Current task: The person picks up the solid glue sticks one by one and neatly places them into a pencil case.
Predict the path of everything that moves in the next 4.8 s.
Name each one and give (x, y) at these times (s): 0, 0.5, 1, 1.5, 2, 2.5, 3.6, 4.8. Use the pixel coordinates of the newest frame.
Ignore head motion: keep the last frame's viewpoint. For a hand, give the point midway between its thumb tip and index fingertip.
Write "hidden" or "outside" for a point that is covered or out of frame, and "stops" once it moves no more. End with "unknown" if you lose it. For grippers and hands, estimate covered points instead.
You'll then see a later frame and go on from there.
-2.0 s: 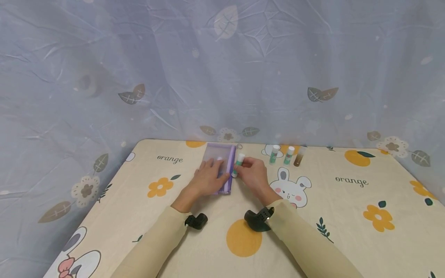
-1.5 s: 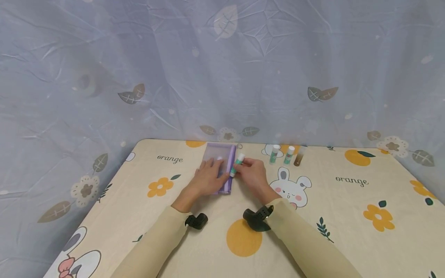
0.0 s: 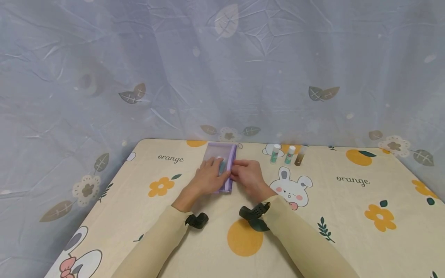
right hand: (231, 164) (234, 161) (239, 158) (240, 154) (243, 152) (246, 149) (259, 145) (285, 139)

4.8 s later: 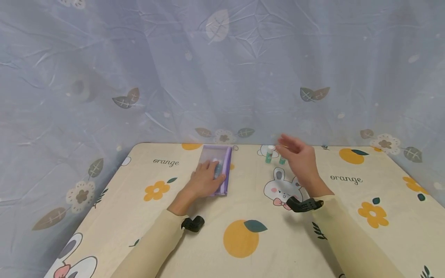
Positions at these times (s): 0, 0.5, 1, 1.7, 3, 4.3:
right hand: (278, 140) (292, 138) (301, 139) (304, 139) (299, 148) (294, 154)

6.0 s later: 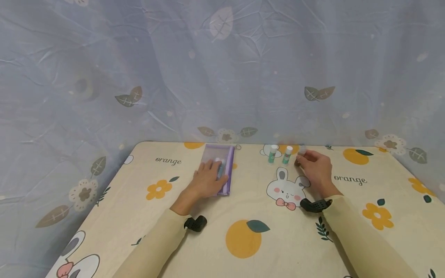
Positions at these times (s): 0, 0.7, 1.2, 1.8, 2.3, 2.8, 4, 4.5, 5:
brown glue stick with gray cap: (300, 156) (302, 150) (304, 146) (308, 140) (308, 138) (307, 137) (293, 136) (287, 136) (280, 137)
right hand: (299, 153) (301, 146) (301, 141) (306, 135) (307, 132) (305, 132) (290, 131) (284, 131) (277, 132)

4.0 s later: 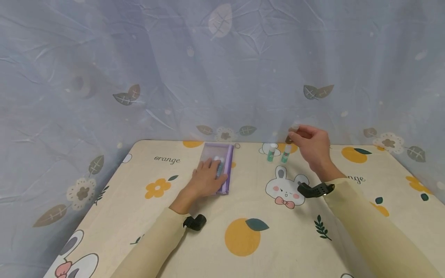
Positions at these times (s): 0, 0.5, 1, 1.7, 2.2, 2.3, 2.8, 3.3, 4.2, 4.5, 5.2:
brown glue stick with gray cap: (292, 134) (286, 135) (279, 135) (271, 140) (266, 144) (266, 145) (261, 148) (259, 150) (250, 154) (247, 157) (241, 160)
right hand: (289, 129) (283, 130) (277, 131) (267, 137) (263, 142) (262, 142) (258, 145) (255, 146) (248, 150) (245, 153) (239, 157)

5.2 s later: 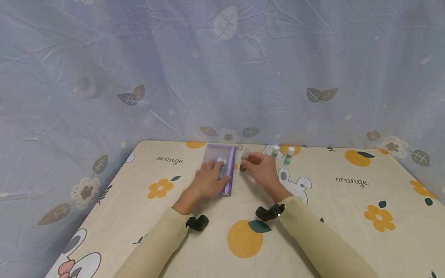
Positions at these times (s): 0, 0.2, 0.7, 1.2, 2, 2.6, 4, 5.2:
brown glue stick with gray cap: (244, 161) (243, 162) (242, 163) (238, 167) (230, 169) (227, 169) (224, 168) (222, 168)
right hand: (242, 158) (241, 159) (240, 160) (236, 164) (232, 166) (231, 165) (231, 167) (232, 161)

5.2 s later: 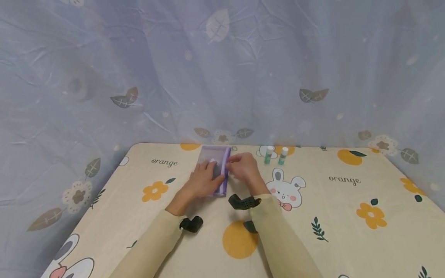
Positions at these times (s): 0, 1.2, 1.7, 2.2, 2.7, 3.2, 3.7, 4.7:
right hand: (226, 162) (238, 141) (243, 139) (249, 137) (254, 137) (259, 135) (263, 134) (276, 130)

